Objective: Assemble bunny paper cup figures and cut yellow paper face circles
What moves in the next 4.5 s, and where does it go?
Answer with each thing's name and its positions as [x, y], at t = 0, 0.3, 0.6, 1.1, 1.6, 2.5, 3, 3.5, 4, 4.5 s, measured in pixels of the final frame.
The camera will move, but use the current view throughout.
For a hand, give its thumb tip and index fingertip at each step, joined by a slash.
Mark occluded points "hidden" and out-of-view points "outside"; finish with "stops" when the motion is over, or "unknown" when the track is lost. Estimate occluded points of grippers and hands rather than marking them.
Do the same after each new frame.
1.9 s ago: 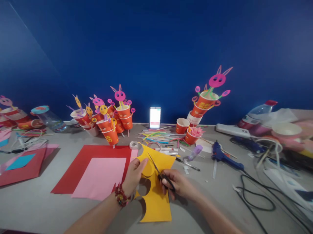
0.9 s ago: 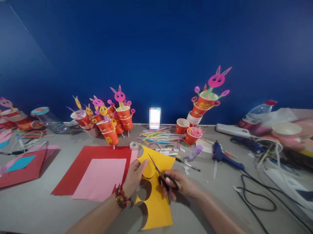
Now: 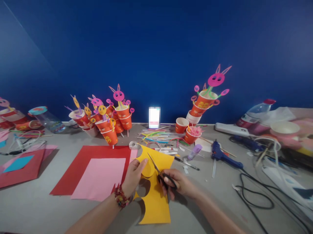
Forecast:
left hand: [148, 159]/[145, 170] [148, 159]/[144, 169] [148, 159]/[145, 169] [148, 159]/[144, 170] [148, 159]/[144, 169] [148, 159]/[145, 166] [152, 163]/[151, 166] [152, 163]/[148, 167] [152, 162]/[150, 166] [153, 163]/[152, 167]

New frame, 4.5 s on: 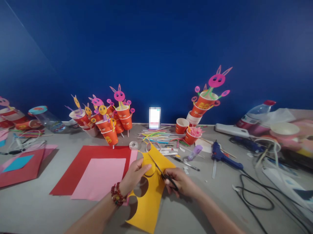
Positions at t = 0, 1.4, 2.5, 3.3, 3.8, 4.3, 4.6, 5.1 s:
yellow paper sheet: [152, 190] [150, 192] hidden hidden [142, 190] [141, 191] [141, 191] [140, 194]

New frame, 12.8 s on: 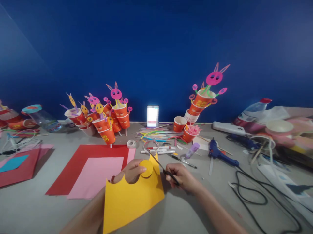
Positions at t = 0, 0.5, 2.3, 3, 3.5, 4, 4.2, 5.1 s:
yellow paper sheet: hidden [139, 192] [112, 173] stops
black-handled scissors: [164, 171] [170, 156] [178, 183] [180, 183] stops
yellow paper circle: hidden [147, 164] hidden [151, 179] stops
white marker with blue tip: [151, 151] [151, 151] [151, 151] [151, 151] [151, 151] [151, 151] [152, 153] [176, 170]
right hand: [162, 176]/[171, 179] [166, 161]/[171, 163] [183, 188]/[185, 185] [156, 177]/[155, 179] [181, 172]/[180, 176] [179, 173]/[177, 176] [170, 173]/[169, 176] [167, 171]/[166, 167]

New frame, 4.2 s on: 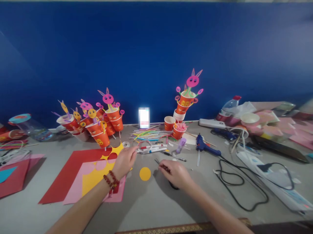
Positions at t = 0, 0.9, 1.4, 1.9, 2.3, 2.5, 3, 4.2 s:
white marker with blue tip: [145, 151] [167, 164] [197, 157] [167, 164] [159, 164] [157, 165] stops
left hand: [137, 152]/[140, 152] [152, 165]/[152, 165] [138, 170]/[138, 184] [138, 168]/[141, 163] [143, 192]/[147, 181] stops
right hand: [161, 167]/[161, 170] [158, 164]/[157, 162] [179, 157]/[181, 164] [156, 165]/[157, 166] [150, 167]/[152, 168] [149, 167]/[151, 169] stops

